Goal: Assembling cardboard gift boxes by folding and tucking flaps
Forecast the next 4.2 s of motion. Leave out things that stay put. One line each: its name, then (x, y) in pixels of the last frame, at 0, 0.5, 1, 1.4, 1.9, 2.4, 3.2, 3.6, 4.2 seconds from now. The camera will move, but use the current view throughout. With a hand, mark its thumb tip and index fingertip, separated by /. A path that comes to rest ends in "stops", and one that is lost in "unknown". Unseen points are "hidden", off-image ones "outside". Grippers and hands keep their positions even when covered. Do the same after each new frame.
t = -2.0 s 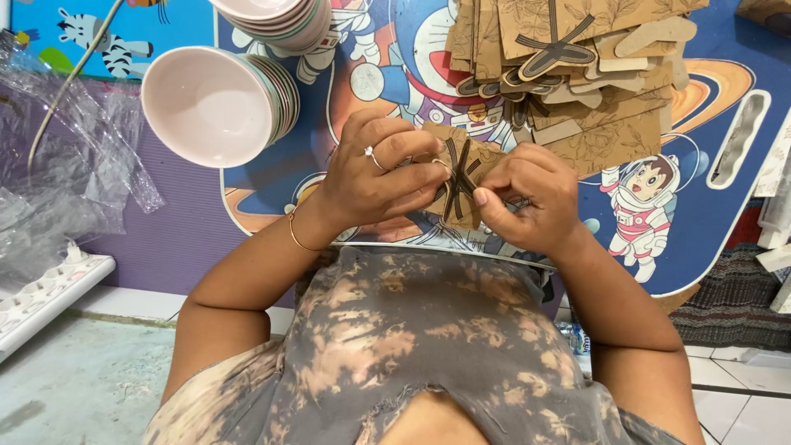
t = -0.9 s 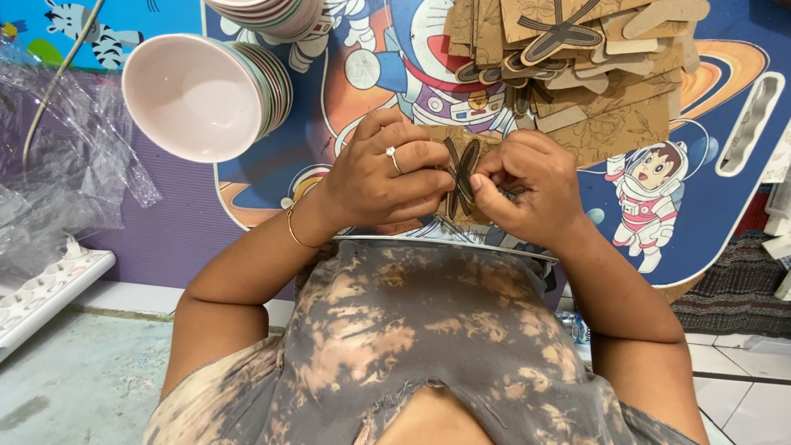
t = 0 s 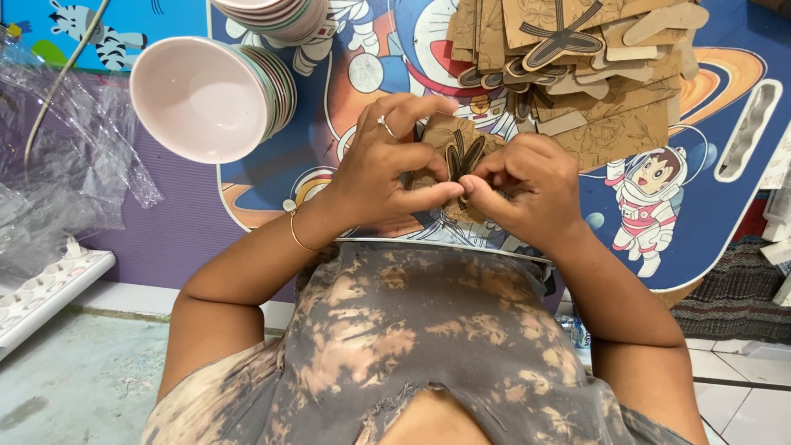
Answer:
brown gift box with bow: (462, 167) (462, 168) (462, 171) (459, 168) (457, 184) (470, 175) (488, 150) (477, 149) outside
left hand: (463, 191)/(442, 177) (451, 173)/(436, 170) (452, 167)/(439, 168) (448, 166)/(445, 148) (452, 171)/(461, 134) (443, 183)/(446, 117) (443, 174)/(443, 100) (440, 167)/(434, 91) (437, 155)/(440, 97)
right hand: (467, 174)/(482, 178) (466, 178)/(476, 182) (463, 182)/(473, 180) (465, 179)/(474, 175) (470, 168)/(468, 155) (475, 181)/(481, 123) (509, 164)/(527, 101) (492, 182)/(515, 106) outside

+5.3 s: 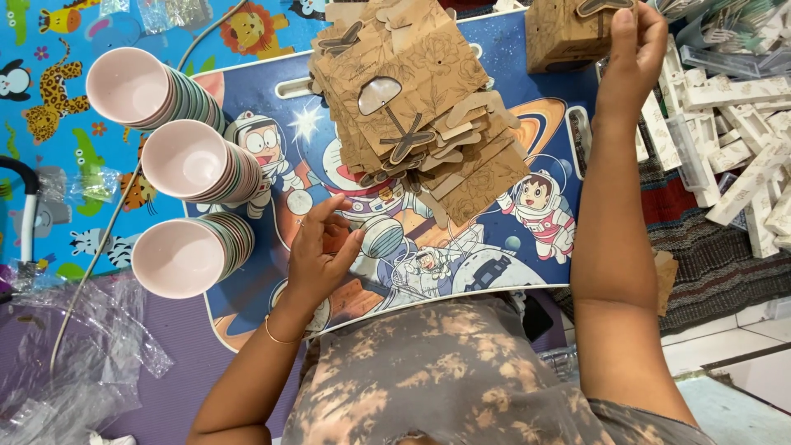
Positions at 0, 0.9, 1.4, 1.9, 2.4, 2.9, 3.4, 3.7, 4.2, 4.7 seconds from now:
brown gift box with bow: (596, 17) (593, 21) (584, 23) (575, 20) (583, 6) stops
right hand: (626, 15)/(630, 7) (604, 29)/(682, 4) (556, 34)/(619, 4) (549, 38)/(601, 3) stops

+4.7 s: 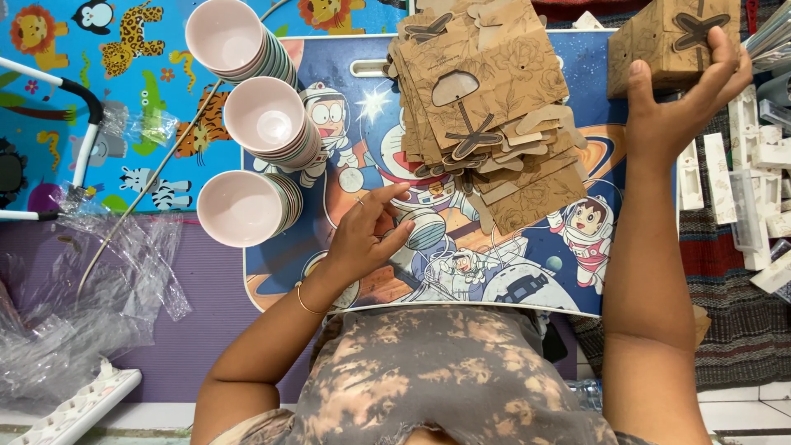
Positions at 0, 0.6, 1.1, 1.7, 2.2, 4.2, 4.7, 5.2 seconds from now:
brown windowed gift box blank: (492, 82) (492, 82) (492, 82) (490, 82) (493, 79) (495, 120) (505, 80) (513, 82)
stack of flat cardboard blanks: (488, 109) (488, 109) (488, 109) (483, 106) (481, 112) (478, 130) (479, 101) (471, 118)
left hand: (409, 224)/(406, 186) (410, 225)/(408, 188) (410, 225)/(409, 187) (410, 224)/(408, 186) (408, 127)/(376, 83) (520, 218)/(522, 172) (424, 138)/(511, 129) (450, 193)/(450, 138)
right hand: (642, 65)/(710, 37) (643, 65)/(709, 38) (640, 67)/(696, 35) (482, 141)/(489, 92) (538, 82)/(544, 57) unknown

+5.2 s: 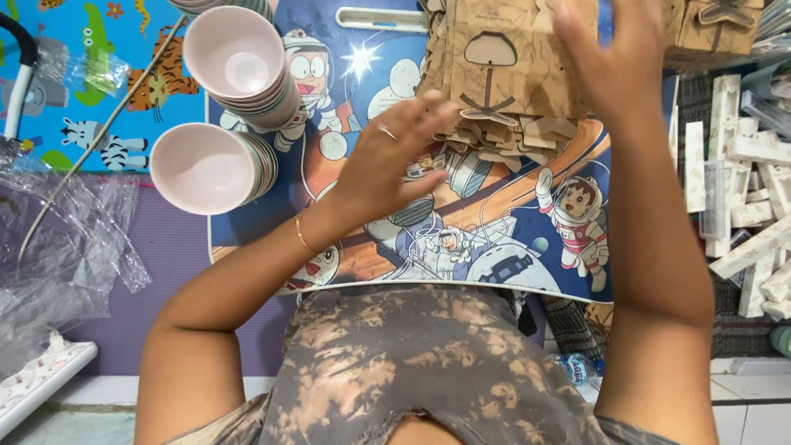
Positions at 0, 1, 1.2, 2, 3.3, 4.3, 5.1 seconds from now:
brown windowed gift box blank: (525, 52) (501, 74) (500, 74) (502, 73) (517, 60) (536, 60) (497, 84)
left hand: (446, 172)/(452, 110) (432, 146)/(420, 90) (430, 149)/(419, 92) (430, 149)/(420, 91) (430, 151)/(420, 90) (431, 151)/(421, 90) (405, 125)/(415, 90)
right hand: (567, 35)/outside (521, 111)/(565, 54) (520, 111)/(565, 53) (521, 112)/(565, 55) (550, 99)/(592, 63) (589, 92)/(630, 65) (558, 113)/(588, 83)

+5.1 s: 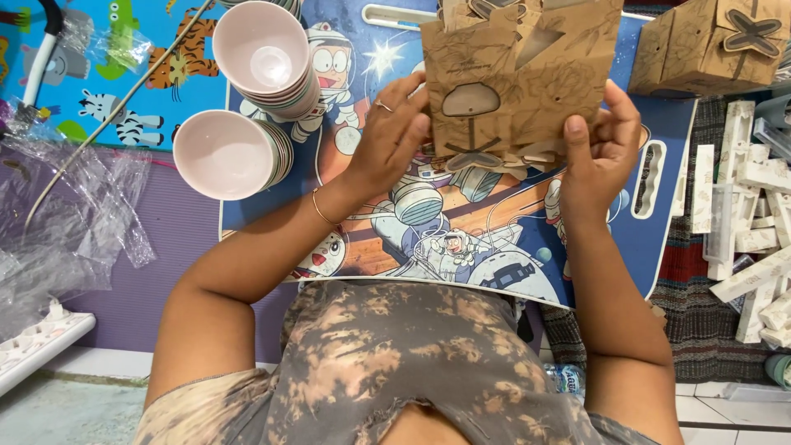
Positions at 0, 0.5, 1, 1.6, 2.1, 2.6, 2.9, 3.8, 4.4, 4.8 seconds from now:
brown windowed gift box blank: (519, 84) (507, 106) (501, 109) (501, 112) (471, 209) (457, 203) (471, 240) (444, 259) (490, 197) (439, 229)
left hand: (423, 118)/(436, 84) (412, 117)/(427, 120) (413, 121)/(427, 125) (411, 121)/(431, 113) (452, 226)/(436, 167) (454, 235)/(427, 122) (425, 291)/(466, 149) (408, 212)/(410, 224) (410, 175)/(425, 187) (416, 191)/(433, 197)
right hand: (577, 119)/(609, 91) (573, 127)/(564, 118) (565, 136)/(551, 132) (566, 143)/(552, 138) (528, 190)/(507, 159) (515, 157)/(492, 128) (499, 188)/(480, 167) (447, 211)/(429, 204) (485, 186)/(471, 169) (462, 188)/(448, 171)

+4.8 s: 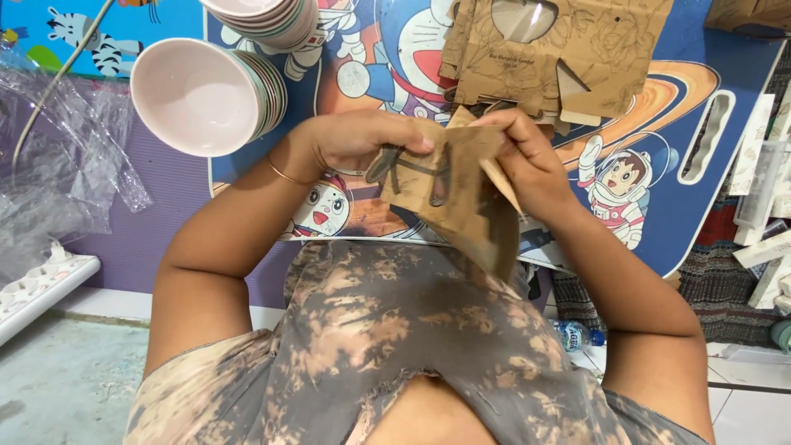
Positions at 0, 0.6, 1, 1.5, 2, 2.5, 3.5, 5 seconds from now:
brown windowed gift box blank: (457, 192) (444, 184) (438, 175) (437, 176) (441, 186) (443, 184) (444, 184) (446, 176)
left hand: (433, 146)/(452, 153) (413, 159)/(439, 131) (401, 138)/(422, 115) (412, 141)/(430, 112) (413, 151)/(428, 121) (411, 150)/(429, 122) (412, 150)/(428, 123) (414, 146)/(429, 113)
right hand: (488, 143)/(473, 121) (481, 139)/(472, 123) (489, 147)/(475, 124) (478, 165)/(469, 127) (484, 173)/(474, 129) (485, 172)/(472, 128) (482, 170)/(469, 126) (478, 170)/(480, 120)

